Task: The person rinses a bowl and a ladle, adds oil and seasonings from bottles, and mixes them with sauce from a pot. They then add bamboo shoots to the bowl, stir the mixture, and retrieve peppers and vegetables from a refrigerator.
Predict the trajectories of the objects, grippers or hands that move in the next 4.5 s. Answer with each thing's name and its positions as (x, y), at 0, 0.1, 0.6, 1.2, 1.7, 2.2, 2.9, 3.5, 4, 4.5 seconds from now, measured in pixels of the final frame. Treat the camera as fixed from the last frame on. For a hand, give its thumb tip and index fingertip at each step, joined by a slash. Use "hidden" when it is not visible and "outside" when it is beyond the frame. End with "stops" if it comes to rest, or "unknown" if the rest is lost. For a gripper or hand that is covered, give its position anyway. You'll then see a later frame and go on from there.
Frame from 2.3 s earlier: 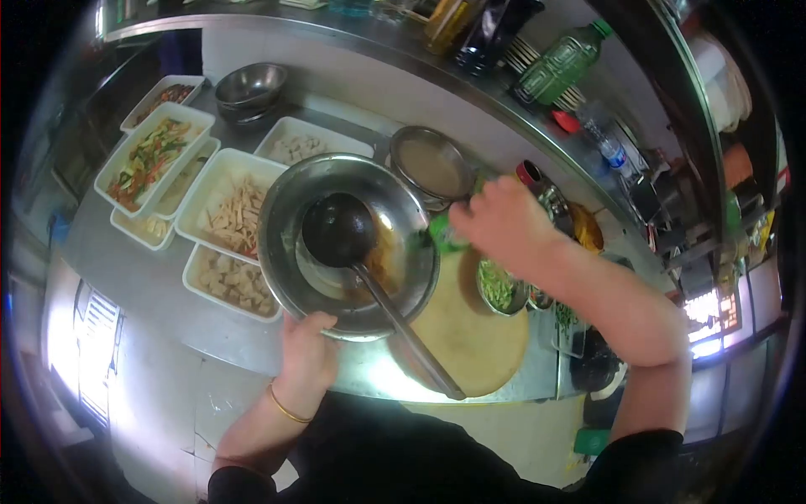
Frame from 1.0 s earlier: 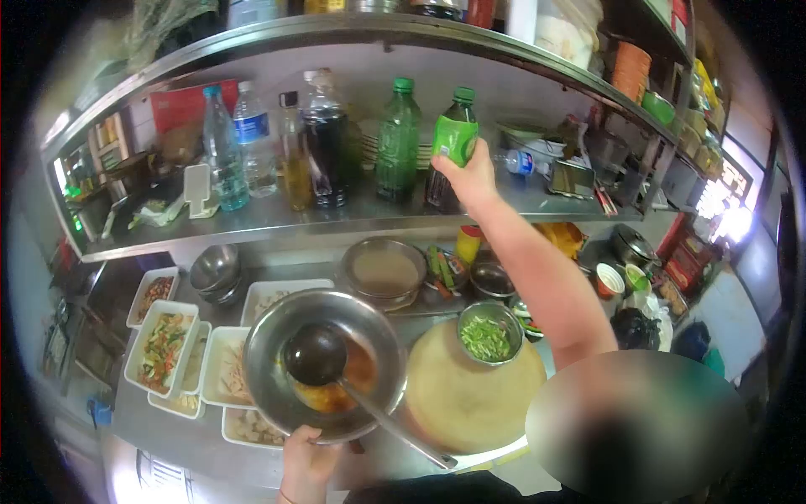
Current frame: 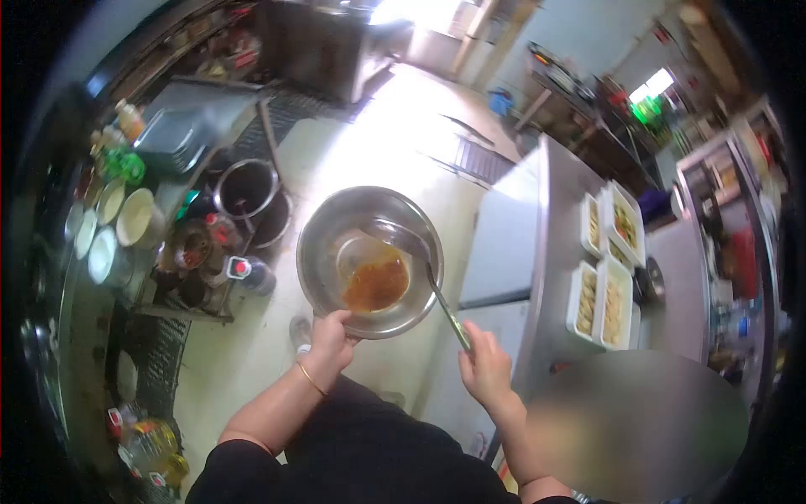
large steel mixing bowl: (370, 262) (333, 247) (272, 260) (272, 275) (250, 247) (254, 198) (362, 242) (527, 467) (548, 468) (546, 472)
long metal ladle: (431, 277) (393, 258) (287, 183) (271, 188) (272, 184) (283, 160) (381, 290) (519, 502) outside (531, 485)
white plastic tray for bamboo shoots: (613, 305) (613, 305) (613, 305) (613, 305) (613, 305) (613, 305) (613, 305) (613, 305) (613, 305) (597, 302)
left hand: (348, 314)/(345, 299) (309, 296)/(306, 284) (245, 287)/(244, 282) (266, 287)/(267, 288) (250, 256)/(249, 258) (250, 216)/(249, 218) (316, 271)/(324, 270) (498, 471)/(503, 469) (542, 460)/(529, 459) (606, 258)/(599, 255)
right hand: (467, 353)/(470, 322) (418, 331)/(417, 298) (285, 192)/(286, 183) (275, 189)/(272, 182) (274, 186)/(278, 182) (291, 166)/(289, 156) (377, 359)/(390, 329) outside outside outside

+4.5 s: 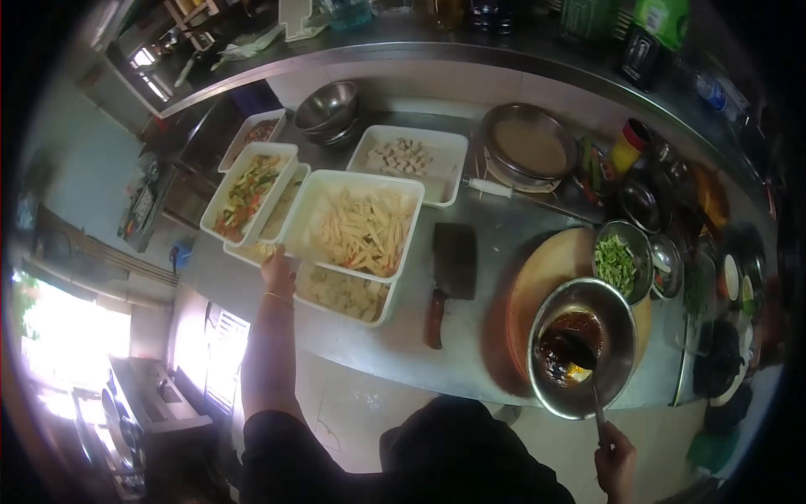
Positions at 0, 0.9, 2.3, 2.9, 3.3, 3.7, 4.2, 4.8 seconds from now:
long metal ladle: (593, 382) (608, 388) (609, 373) stops
white plastic tray for bamboo shoots: (353, 224) (379, 268) (468, 315) (564, 209) (624, 188) (648, 180) (657, 179) (625, 205)
left hand: (282, 244)/(282, 249) (313, 334)/(321, 312) (413, 374)/(434, 343) (583, 271)/(571, 226) (662, 232)/(650, 198) (686, 218)/(677, 194) (696, 211)/(687, 188) (657, 228)/(644, 208)
right hand: (605, 448)/(608, 424) (613, 443)/(620, 418) (586, 335)/(604, 310) (611, 195)/(620, 196) (649, 170)/(645, 171) (659, 161)/(651, 161) (668, 157)/(656, 157) (653, 180)/(645, 173)

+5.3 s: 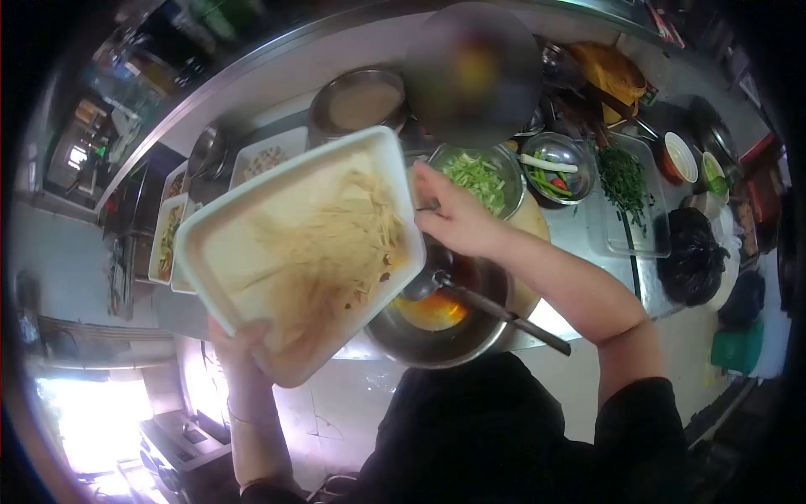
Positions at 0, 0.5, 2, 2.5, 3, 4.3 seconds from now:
white plastic tray for bamboo shoots: (302, 252) (365, 236) (326, 201) (537, 222) (650, 296) (635, 286)
clear container of chopped greens: (630, 195) (630, 195) (630, 195) (630, 195) (627, 184) (706, 172)
left hand: (254, 326)/(239, 277) (289, 309)/(268, 259) (276, 299)/(281, 265) (525, 351)/(525, 303) (649, 345)/(640, 322) (635, 346)/(630, 321)
right hand: (421, 217)/(425, 166) (426, 249)/(429, 205) (400, 311)/(404, 288) (632, 266)/(634, 254) (647, 232)/(644, 228) (711, 208)/(710, 208)

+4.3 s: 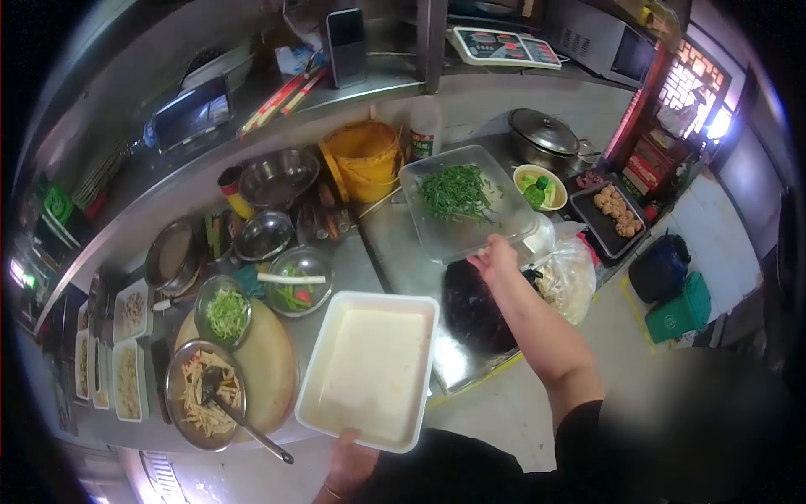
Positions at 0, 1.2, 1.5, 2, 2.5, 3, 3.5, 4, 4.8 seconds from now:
large steel mixing bowl: (205, 394) (205, 394) (205, 394) (205, 394) (205, 394) (207, 396) (228, 395) (224, 370) (320, 376)
long metal ladle: (237, 417) (237, 417) (237, 417) (237, 417) (237, 417) (213, 411) (201, 406) (252, 415) (316, 397)
white plastic tray for bamboo shoots: (369, 369) (377, 356) (376, 349) (370, 342) stops
clear container of chopped greens: (466, 202) (458, 183) (450, 187) (442, 197) stops
left hand: (359, 432)/(363, 406) (362, 414)/(378, 412) (365, 409)/(385, 407) (375, 406)/(400, 405) (368, 429)/(384, 418) (221, 440)/(232, 430) (238, 455)/(236, 439) (232, 425)/(237, 415) (299, 434)/(303, 415)
right hand: (488, 237)/(488, 238) (455, 203)/(463, 213) (447, 212)/(450, 217) (432, 228)/(435, 234) (382, 293)/(393, 280) (257, 444)/(240, 422) (249, 444)/(232, 427) (321, 454)/(300, 436) (386, 436)/(361, 417)

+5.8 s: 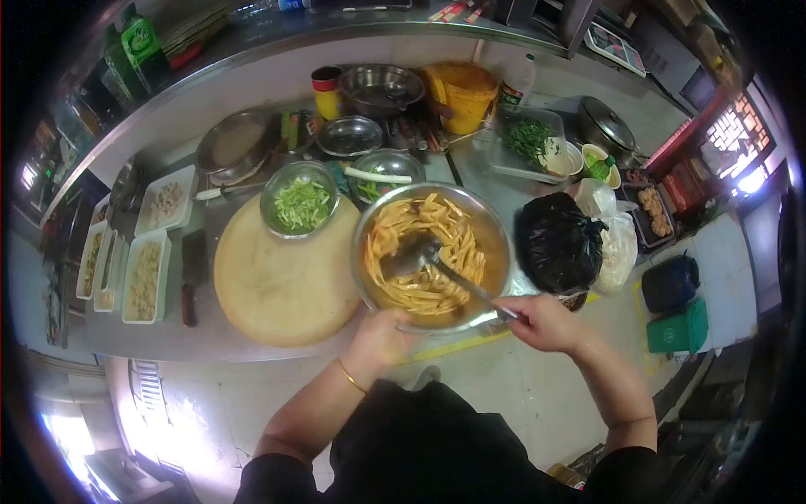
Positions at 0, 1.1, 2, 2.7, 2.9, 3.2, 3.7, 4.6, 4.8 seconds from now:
large steel mixing bowl: (432, 257) (396, 234) (431, 214) (421, 216) (392, 216) (334, 260) (252, 288) (238, 289) (238, 289)
long metal ladle: (453, 275) (473, 257) (472, 236) (491, 279) (534, 266) (414, 278) (289, 283) hidden hidden
left hand: (405, 313)/(412, 295) (414, 302)/(384, 269) (457, 281)/(426, 257) (436, 283)/(398, 260) (411, 283)/(365, 267) (344, 326)/(326, 311) (235, 346)/(238, 342) (161, 360)/(171, 354) (166, 352)/(176, 345)
right hand: (522, 323)/(502, 300) (523, 308)/(508, 289) (518, 286)/(509, 264) (543, 315)/(532, 297) (567, 304)/(562, 285) (478, 311)/(465, 290) (336, 310)/(322, 288) (256, 432)/(245, 426) (222, 436)/(212, 432)

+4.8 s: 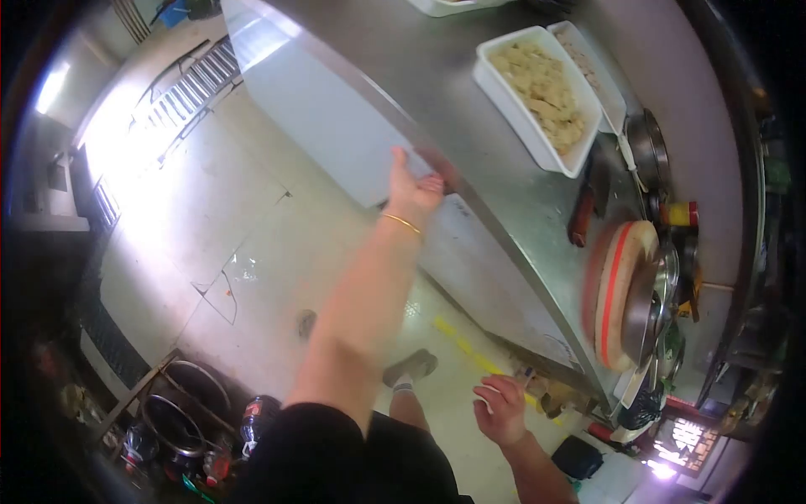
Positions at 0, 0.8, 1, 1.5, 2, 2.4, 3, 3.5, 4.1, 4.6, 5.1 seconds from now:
steel refrigerator door: (321, 113) (150, 213) (151, 209) (167, 203) (180, 192) (302, 166) stops
steel refrigerator door: (491, 283) (446, 270) (407, 279) (393, 338) (367, 280) (406, 315) (450, 384) (478, 390) stops
left hand: (397, 147)/(425, 161) (111, 289)/(100, 276) (106, 297)/(100, 274) (106, 294)/(97, 274) (110, 298)/(104, 287) (338, 330)/(350, 311) (352, 399)/(365, 393) (309, 224)/(328, 242) (452, 324)/(468, 320) (434, 275)/(447, 296) (398, 228)/(406, 238)
right hand: (481, 401)/(479, 392) (424, 219)/(426, 211) (385, 296)/(381, 285) (338, 407)/(338, 401) (470, 346)/(460, 332) (422, 362)/(405, 336) (395, 259)/(376, 244) (422, 288)/(406, 268) (445, 307)/(434, 292) (419, 253)/(419, 250) (451, 183)/(457, 175)

